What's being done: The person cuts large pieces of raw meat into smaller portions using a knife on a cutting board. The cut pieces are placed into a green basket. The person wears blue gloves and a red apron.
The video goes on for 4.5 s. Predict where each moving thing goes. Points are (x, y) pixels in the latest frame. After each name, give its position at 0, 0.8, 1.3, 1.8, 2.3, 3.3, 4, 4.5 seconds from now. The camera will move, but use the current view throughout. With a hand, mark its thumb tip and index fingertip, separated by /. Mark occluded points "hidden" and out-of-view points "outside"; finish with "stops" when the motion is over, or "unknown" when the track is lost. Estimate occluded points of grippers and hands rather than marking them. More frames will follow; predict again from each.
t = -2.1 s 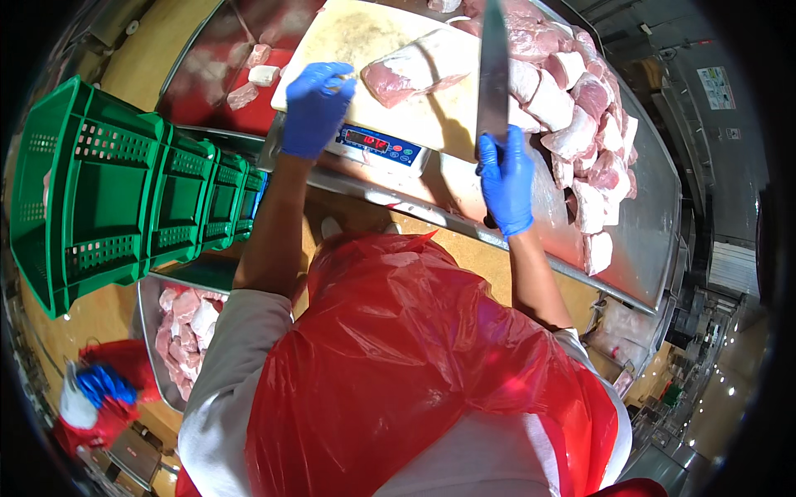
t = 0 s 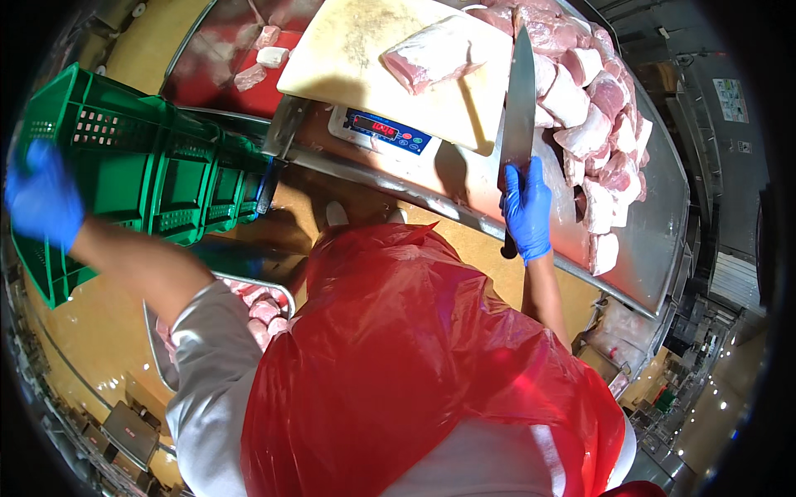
large knife with black handle: (517, 130) (550, 174) (405, 61) (468, 136) (406, 63) (543, 119) (516, 136) (343, 58)
fat-capped pork piece: (433, 56) (431, 57) (422, 57) (422, 70) (422, 62) (425, 68) (410, 64) (415, 62)
left hand: (43, 128)/(35, 125) (383, 90)/(408, 89) (390, 103)/(384, 97) (359, 111)/(356, 104) (422, 122)/(419, 110) (65, 106)/(55, 103) (392, 89)/(387, 69) (385, 108)/(381, 117)
right hand: (508, 171)/(516, 169) (537, 208)/(543, 206) (426, 121)/(436, 112) (510, 183)/(516, 170) (439, 108)/(447, 103) (533, 157)/(534, 155) (515, 181)/(520, 179) (396, 102)/(401, 90)

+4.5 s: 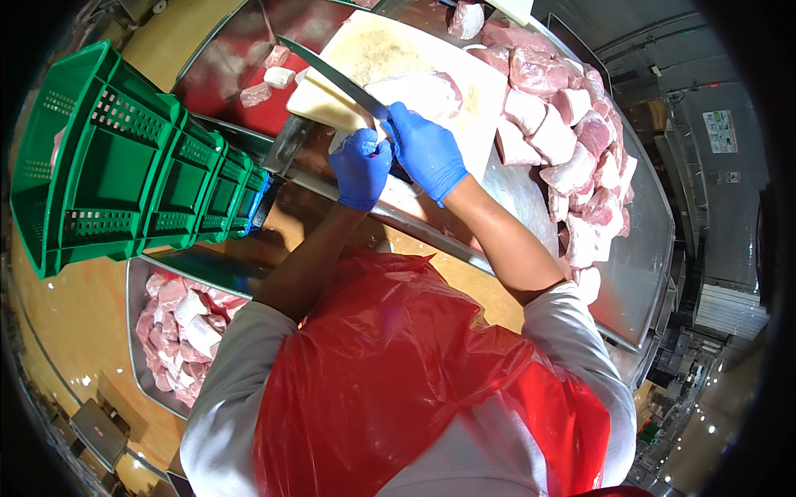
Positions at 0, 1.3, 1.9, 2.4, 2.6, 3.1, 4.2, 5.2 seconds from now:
large knife with black handle: (348, 87) (507, 180) (527, 180) (434, 126) (382, 92) (492, 156) (526, 149) (380, 77)
fat-capped pork piece: (413, 96) (407, 104) (412, 113) (392, 86) (399, 81) (399, 89) (399, 89) (401, 79)
right hand: (392, 132)/(398, 121) (500, 223)/(504, 218) (514, 216)/(512, 218) (460, 177)/(466, 174) (421, 137)/(426, 129) (533, 177)/(529, 168) (525, 185)/(527, 179) (408, 121)/(417, 117)

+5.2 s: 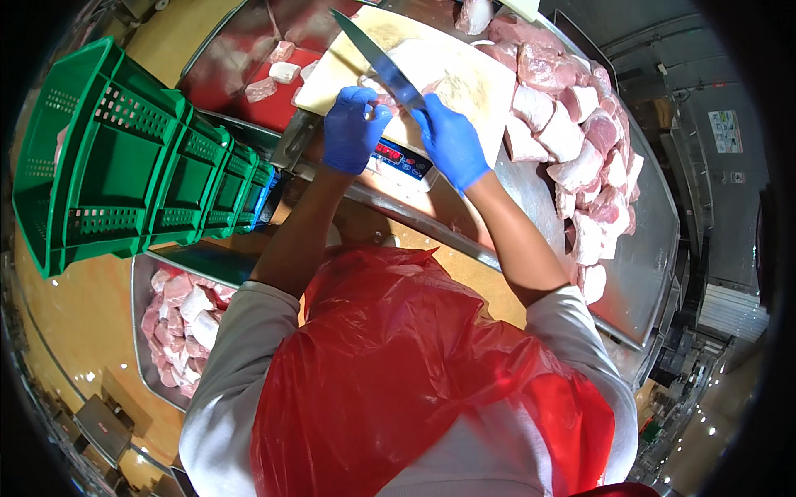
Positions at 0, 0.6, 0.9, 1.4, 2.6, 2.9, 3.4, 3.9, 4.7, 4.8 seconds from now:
large knife with black handle: (389, 72) (471, 120) (372, 78) (493, 134) (510, 125) (452, 79) (552, 59) (581, 313) (532, 357) (532, 355)
left hand: (386, 111)/(382, 100) (379, 130)/(372, 120) (393, 127)/(390, 120) (365, 142)/(356, 132) (43, 222)/(38, 205) (126, 250)/(122, 235) (177, 179)/(179, 164) (524, 262)/(535, 258) (555, 168)/(555, 144) (543, 174)/(546, 162)
right hand: (417, 116)/(426, 113) (503, 150)/(505, 141) (415, 116)/(420, 109) (525, 146)/(519, 137) (511, 124)/(496, 120) (455, 70)/(442, 71) (625, 9)/outside (580, 314)/(577, 305) (526, 356)/(522, 350) (528, 352)/(524, 345)

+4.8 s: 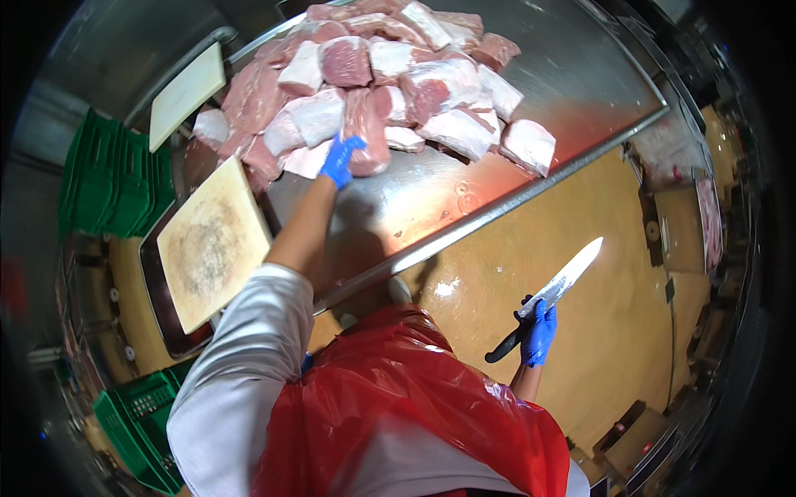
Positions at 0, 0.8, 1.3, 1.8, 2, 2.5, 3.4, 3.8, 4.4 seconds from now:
large knife with black handle: (552, 293) (324, 205) (166, 293) (262, 258) (187, 272) (272, 234) (267, 321) (211, 300) (258, 311)
long fat-capped pork piece: (366, 130) (174, 297) (180, 282) (186, 285) (184, 289) (163, 319) (163, 319) (187, 284) (182, 296)
left hand: (357, 150)/(352, 133) (207, 334)/(191, 318) (210, 301)/(210, 307) (204, 329)/(200, 332) (223, 309)/(211, 303) (216, 340)/(208, 341) (179, 341)/(164, 336) (188, 296)/(183, 293) (171, 344)/(168, 346)
right hand: (543, 297)/(535, 291) (331, 240)/(335, 238) (198, 299)/(197, 288) (286, 253)/(282, 244) (223, 284)/(225, 271) (295, 214)/(290, 208) (304, 338)/(298, 327) (251, 337)/(248, 324) (297, 326)/(290, 314)

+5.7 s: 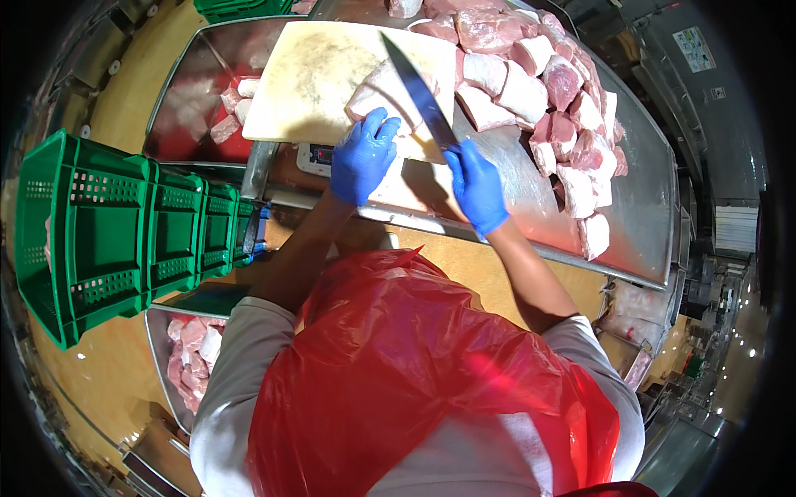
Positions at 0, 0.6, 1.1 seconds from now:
large knife with black handle: (425, 103) (446, 152) (504, 125)
left hand: (393, 145)/(397, 126) (359, 163)/(355, 160) (26, 240)/(16, 244)
right hand: (448, 156)/(453, 153) (491, 169)/(484, 158) (492, 153)/(488, 148)

